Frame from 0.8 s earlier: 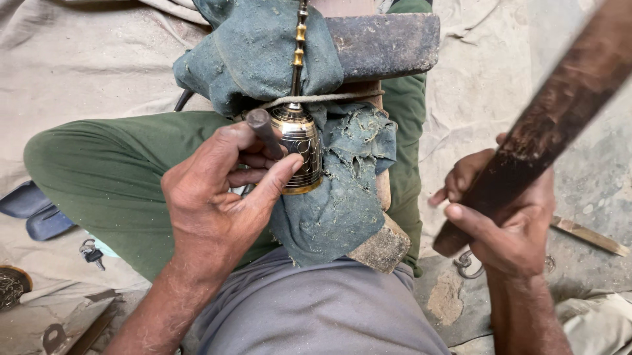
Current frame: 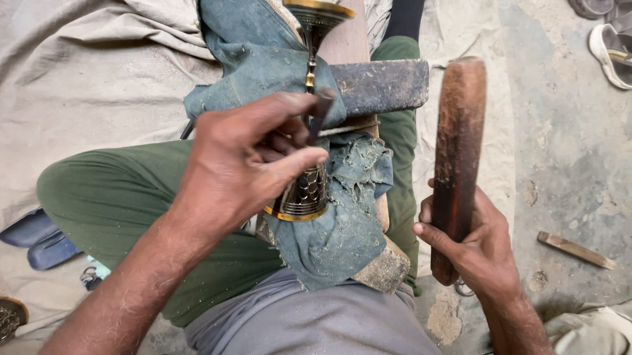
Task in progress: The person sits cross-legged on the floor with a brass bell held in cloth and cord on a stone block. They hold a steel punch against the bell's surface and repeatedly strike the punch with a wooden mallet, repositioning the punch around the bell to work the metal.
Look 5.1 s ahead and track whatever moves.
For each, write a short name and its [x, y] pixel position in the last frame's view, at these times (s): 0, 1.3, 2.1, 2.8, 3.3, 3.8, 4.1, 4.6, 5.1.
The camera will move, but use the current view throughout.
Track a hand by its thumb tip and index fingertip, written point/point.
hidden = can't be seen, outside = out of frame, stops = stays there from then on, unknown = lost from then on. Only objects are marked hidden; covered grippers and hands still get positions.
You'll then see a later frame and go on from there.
steel punch: [318, 118] [379, 211] [344, 135] [289, 129] [267, 143] [327, 116] [327, 116] [357, 157] [229, 128]
wooden mallet stick: [457, 168] [475, 242] [567, 65] [453, 14] [397, 27] [496, 90] [525, 88] [506, 168] [417, 176]
left hand: [319, 158]/[316, 107] [367, 191]/[354, 205] [331, 171]/[338, 125] [310, 161]/[285, 128] [302, 160]/[276, 134] [327, 159]/[325, 106] [324, 162]/[322, 114] [330, 185]/[350, 153] [254, 145]/[248, 110]
right hand: [418, 228]/[434, 189] [442, 209]/[460, 206] [501, 155]/[512, 126] [490, 68]/[470, 27] [463, 68]/[469, 2] [461, 169]/[474, 132] [461, 166]/[471, 134] [453, 203]/[459, 196] [391, 189]/[396, 187]

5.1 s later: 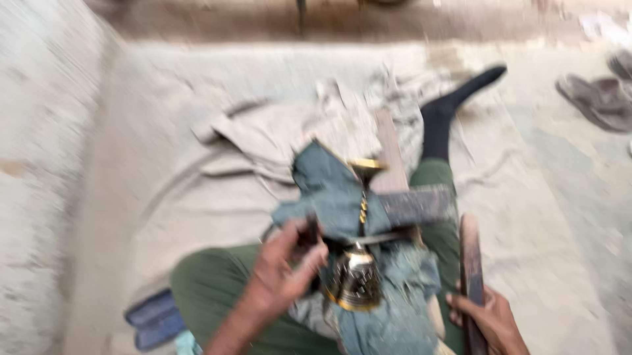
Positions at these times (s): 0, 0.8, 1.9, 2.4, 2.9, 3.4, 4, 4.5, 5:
steel punch: [312, 237] hidden hidden hidden [366, 234] [391, 238] [402, 240] [409, 258] [401, 252]
wooden mallet stick: [472, 281] [441, 241] [460, 280] [578, 300] [488, 294] [494, 267] [489, 251] [478, 280] [498, 263]
left hand: [328, 250]/[325, 225] [366, 273]/[329, 237] unknown
right hand: [447, 294]/[452, 292] [416, 267]/[423, 252] [435, 284]/[438, 272] [510, 309]/[527, 297] [454, 319]/[464, 291] [454, 305]/[463, 286] [453, 293]/[457, 271] [449, 313]/[453, 297] [456, 303]/[463, 284]

